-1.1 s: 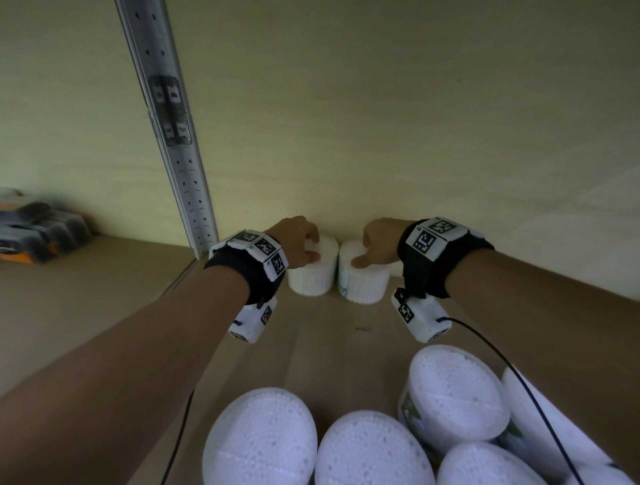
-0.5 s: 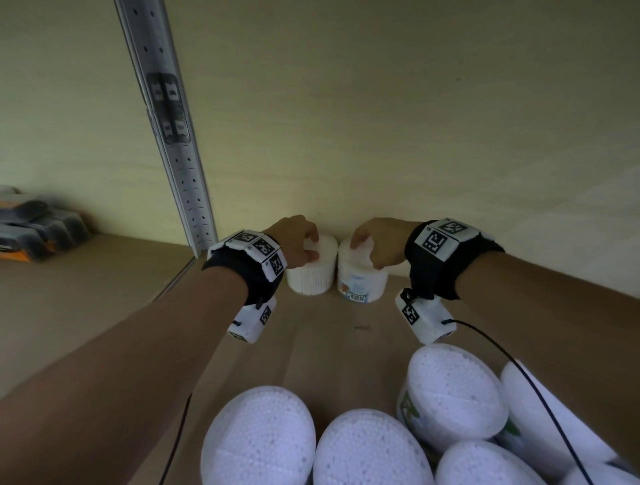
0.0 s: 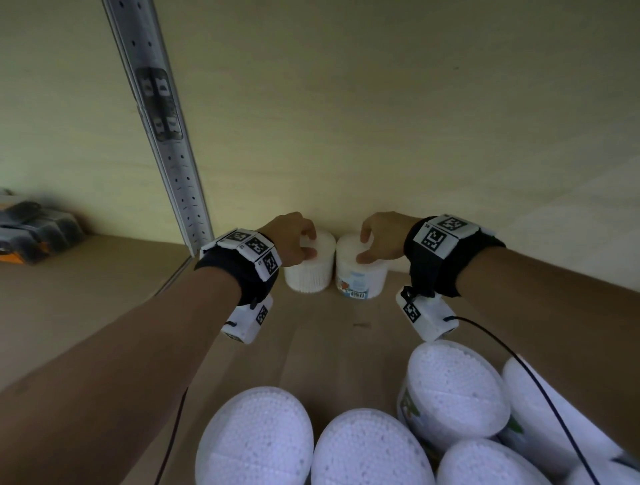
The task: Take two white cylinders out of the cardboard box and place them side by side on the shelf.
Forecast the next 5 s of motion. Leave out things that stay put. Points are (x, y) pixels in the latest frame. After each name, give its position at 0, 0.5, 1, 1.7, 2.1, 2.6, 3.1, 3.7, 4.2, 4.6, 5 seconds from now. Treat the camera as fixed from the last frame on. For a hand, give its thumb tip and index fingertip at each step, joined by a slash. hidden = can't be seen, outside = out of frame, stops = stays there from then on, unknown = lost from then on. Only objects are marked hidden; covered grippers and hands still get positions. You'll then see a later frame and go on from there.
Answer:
left hand: (315, 250)/(312, 236) (315, 250)/(312, 236) (315, 250)/(313, 237) (295, 246)/(320, 238) (321, 251)/(308, 238) (297, 242)/(319, 235) (315, 247)/(311, 235) (326, 244)/(311, 231) (308, 244)/(322, 230) (322, 249)/(318, 232) (318, 253)/(322, 237)
right hand: (354, 256)/(368, 243) (363, 251)/(363, 236) (363, 259)/(360, 235) (359, 260)/(360, 236) (361, 261)/(363, 239) (359, 263)/(364, 241) (360, 260)/(365, 238) (360, 264)/(366, 243) (363, 261)/(367, 242) (361, 268)/(364, 245) (360, 262)/(367, 246)

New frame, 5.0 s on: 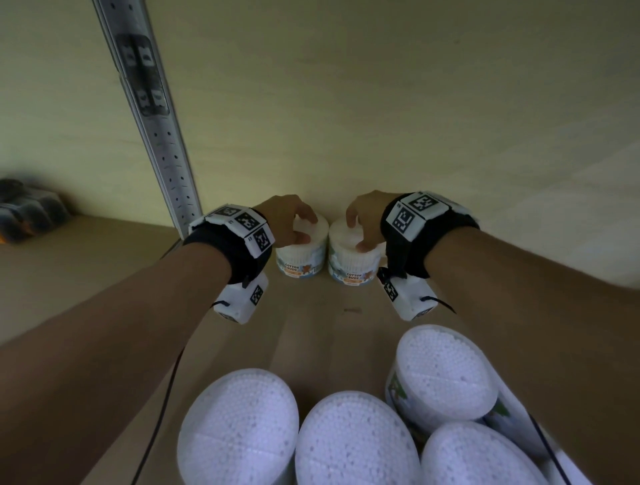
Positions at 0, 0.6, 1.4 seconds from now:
white cylindrical cotton swab tub: (302, 248) (287, 301) (272, 346)
white cylindrical cotton swab tub: (355, 253) (350, 302) (350, 347)
left hand: (310, 237)/(315, 220) (302, 290)/(306, 262) (285, 346)/(297, 306)
right hand: (353, 246)/(361, 231) (339, 303)/(355, 269) (342, 361)/(346, 318)

